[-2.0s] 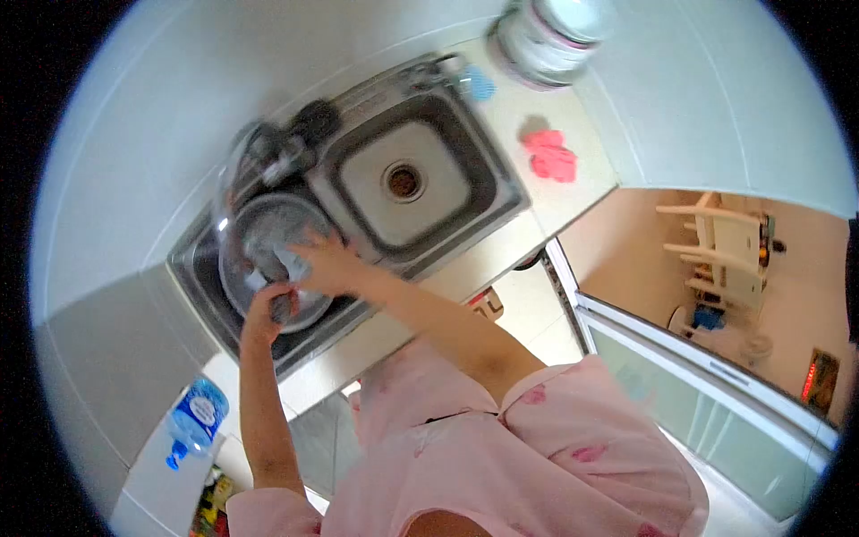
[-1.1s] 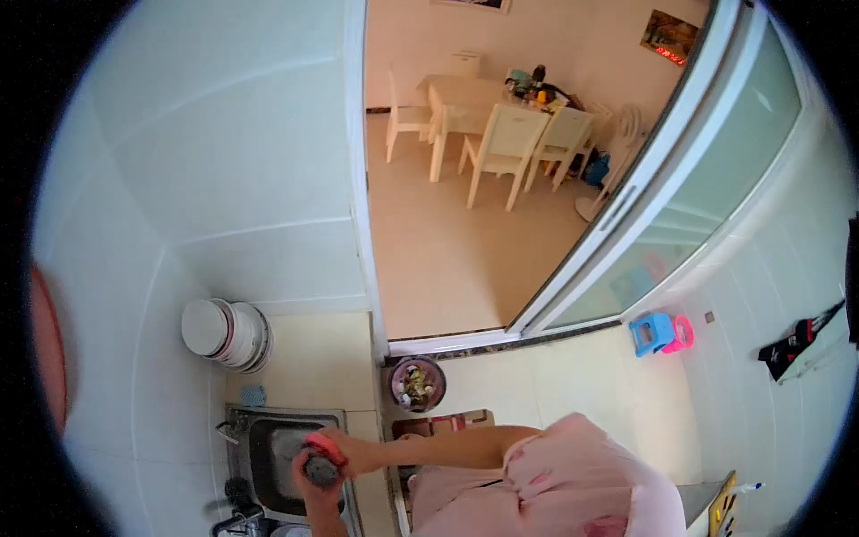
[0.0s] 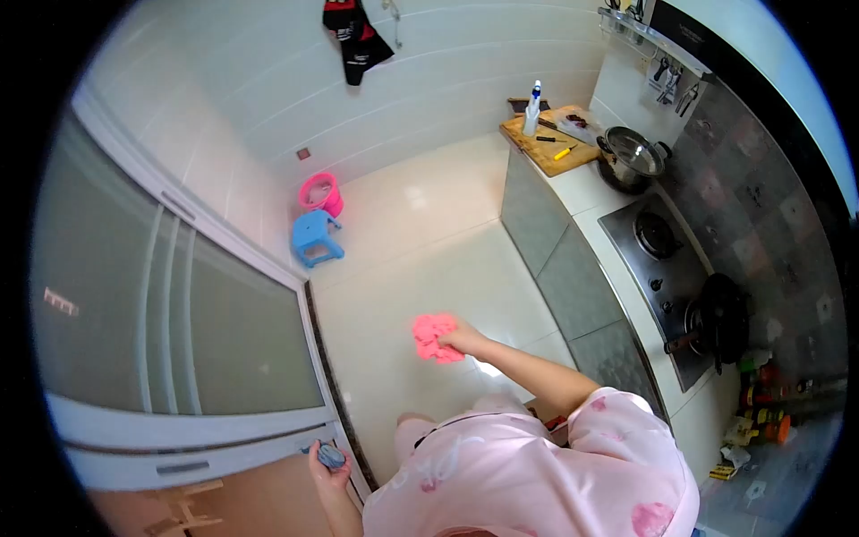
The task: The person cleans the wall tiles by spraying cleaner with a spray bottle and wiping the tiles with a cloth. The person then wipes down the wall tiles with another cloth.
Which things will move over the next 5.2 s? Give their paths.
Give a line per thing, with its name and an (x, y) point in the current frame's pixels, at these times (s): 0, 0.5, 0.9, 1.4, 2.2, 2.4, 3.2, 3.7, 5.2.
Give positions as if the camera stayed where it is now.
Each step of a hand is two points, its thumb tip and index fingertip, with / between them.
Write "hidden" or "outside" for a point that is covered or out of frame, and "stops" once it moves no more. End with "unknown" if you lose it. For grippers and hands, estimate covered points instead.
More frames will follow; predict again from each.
blue-grey checked cloth: (330, 456) (285, 285) (387, 115) (402, 87) (459, 52) (467, 47) (496, 54) (507, 29) (504, 20)
pink cloth: (436, 338) (469, 219) (451, 154) (422, 75) (471, 44) (483, 39) (598, 113) stops
left hand: (314, 441)/(319, 446) (280, 269)/(281, 274) (392, 118)/(391, 119) (407, 83)/(410, 84) (464, 52)/(471, 53) (477, 44)/(483, 46) (490, 49)/(492, 53) (502, 25)/(504, 29) (485, 21)/(485, 18)
right hand: (439, 343)/(428, 331) (469, 219)/(471, 212) (450, 153)/(454, 149) (426, 76)/(423, 71) (471, 39)/(475, 40) (487, 37)/(488, 36) (566, 78)/(566, 82) (509, 27)/(513, 31) (521, 15)/(520, 16)

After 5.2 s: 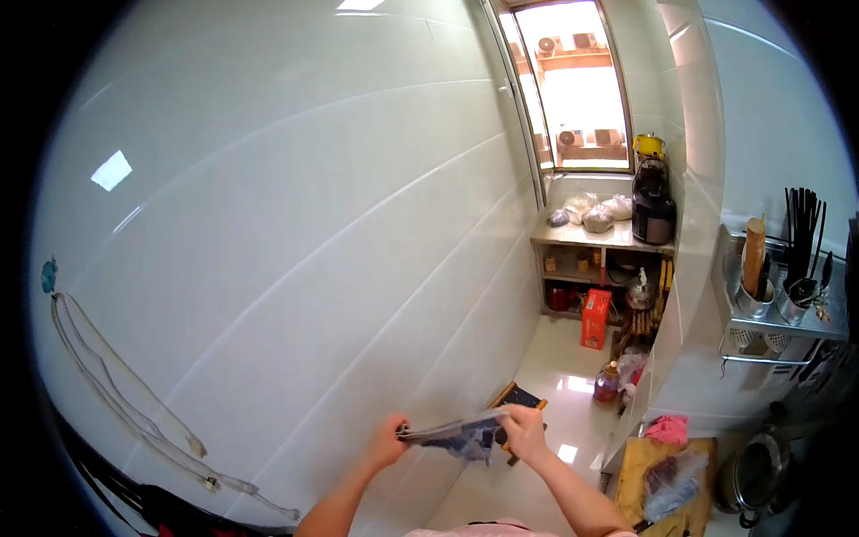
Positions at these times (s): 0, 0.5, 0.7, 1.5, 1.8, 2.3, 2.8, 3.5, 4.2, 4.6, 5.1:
blue-grey checked cloth: (459, 435) (460, 440) (458, 456) (479, 456) (478, 453) (475, 452) (477, 454) (491, 457) (563, 504) (544, 501) (515, 505)
left hand: (413, 440)/(405, 430) (406, 448)/(395, 441) (409, 453)/(396, 449) (419, 429)/(432, 432) (423, 438)/(429, 435) (415, 446)/(419, 435) (412, 442)/(417, 437) (452, 431)/(454, 427) (562, 474)/(569, 472) (548, 482)/(551, 482) (513, 486)/(515, 481)
right hand: (500, 417)/(495, 415) (517, 418)/(512, 411) (526, 431)/(522, 426) (540, 453)/(532, 451) (542, 440)/(542, 437) (533, 432)/(535, 428) (522, 438)/(528, 432) (526, 444)/(534, 449) (580, 518)/(599, 507) outside outside/(667, 529)

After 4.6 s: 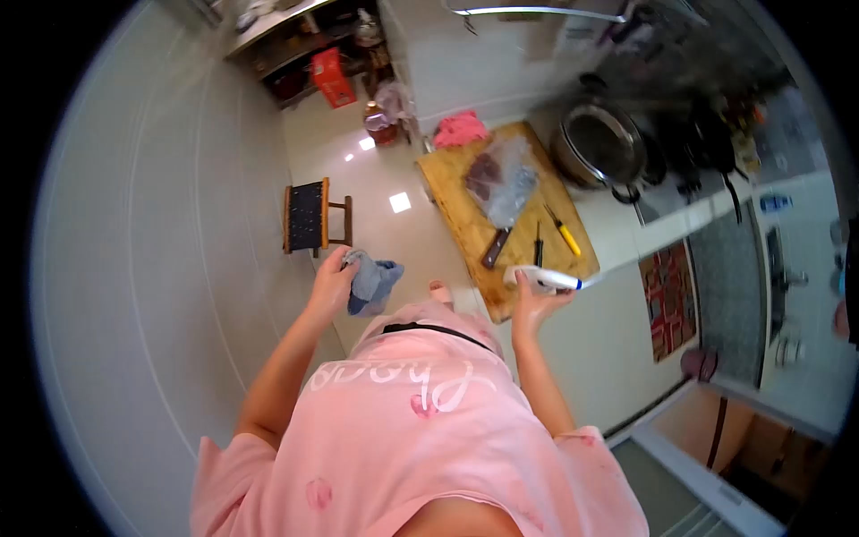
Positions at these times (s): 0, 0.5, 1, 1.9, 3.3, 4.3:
blue-grey checked cloth: (370, 282) (349, 308) (292, 257) (181, 218) (184, 211) (181, 223)
white spray bottle with blue nozzle: (537, 279) (546, 274) (387, 225) (387, 163) (382, 151) (397, 166)
left hand: (356, 261)/(359, 259) (329, 293)/(327, 287) (295, 265)/(278, 237) (180, 212)/(173, 210) (186, 201)/(183, 197) (180, 221)/(176, 216)
right hand: (521, 273)/(573, 280) (518, 258)/(529, 236) (316, 210)/(311, 182) (287, 117)/(299, 103) (281, 108)/(288, 93) (286, 121)/(297, 104)

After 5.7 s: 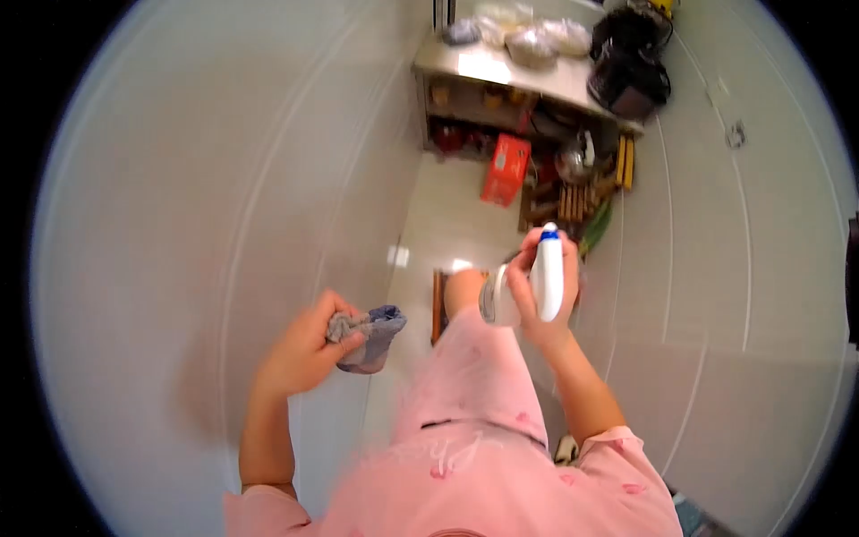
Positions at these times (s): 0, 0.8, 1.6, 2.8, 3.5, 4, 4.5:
white spray bottle with blue nozzle: (523, 285) outside hidden hidden hidden hidden hidden

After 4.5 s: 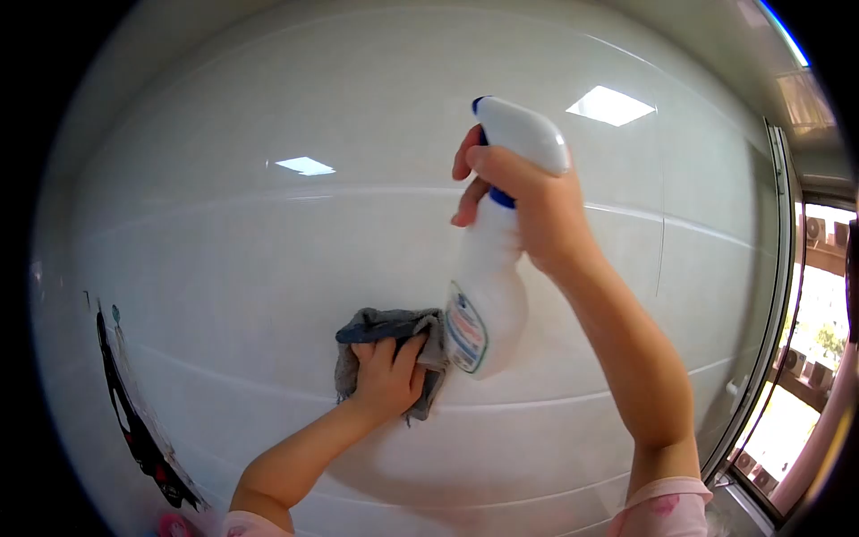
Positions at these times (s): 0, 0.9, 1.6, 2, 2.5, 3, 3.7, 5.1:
blue-grey checked cloth: (392, 357) (388, 355) (373, 364) (351, 375) (350, 381) (328, 101) (243, 93) (499, 17)
white spray bottle with blue nozzle: (494, 248) (574, 315) (474, 355) (425, 279) (451, 238) (508, 357) (508, 353) (533, 349)
left hand: (413, 362)/(417, 340) (417, 363)/(409, 336) (415, 363)/(383, 336) (402, 377)/(361, 350) (400, 393)/(358, 361) (361, 73)/(337, 54) (261, 65)/(245, 64) (535, 7)/outside
right hand: (477, 157)/(469, 151) (619, 244)/(606, 243) (439, 339)/(446, 318) (408, 164)/(402, 183) (463, 103)/(447, 120) (529, 294)/(510, 282) (534, 302)/(512, 281) (531, 311)/(515, 292)

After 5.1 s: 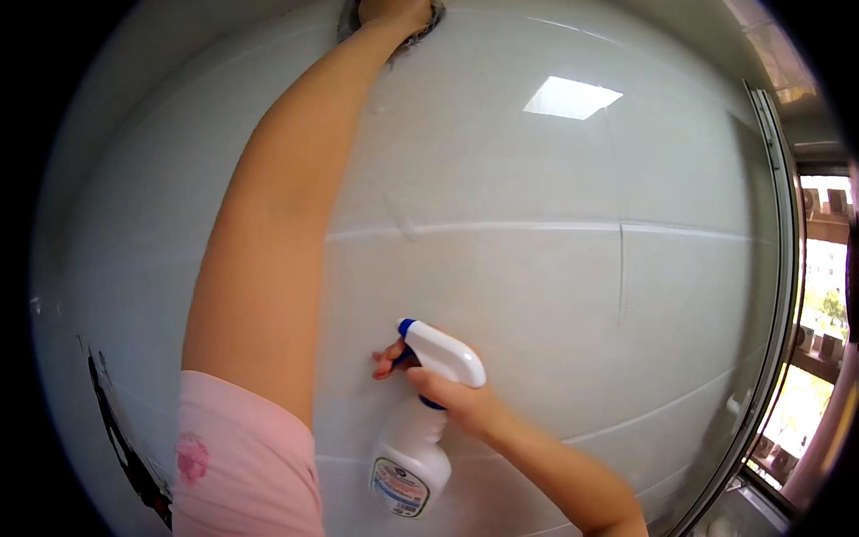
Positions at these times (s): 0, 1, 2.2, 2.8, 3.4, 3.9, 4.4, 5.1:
blue-grey checked cloth: (392, 19) (542, 29) (539, 41) (231, 59) (266, 51) (276, 56) (267, 95) (387, 210)
white spray bottle with blue nozzle: (419, 423) (450, 423) (463, 420) (450, 425) (447, 423) (438, 426) (432, 429) outside
left hand: outside (567, 13)/(558, 4) (549, 17)/(549, 4) (264, 27)/(240, 39) (257, 43)/(269, 30) (313, 36)/(301, 35) (302, 109)/(280, 82) (384, 215)/(411, 171)
right hand: (414, 377)/(395, 354) (431, 383)/(417, 358) (471, 382)/(454, 344) (472, 384)/(454, 352) (474, 381)/(458, 349) (467, 385)/(449, 353) (462, 385)/(444, 353) (521, 530)/(524, 496)

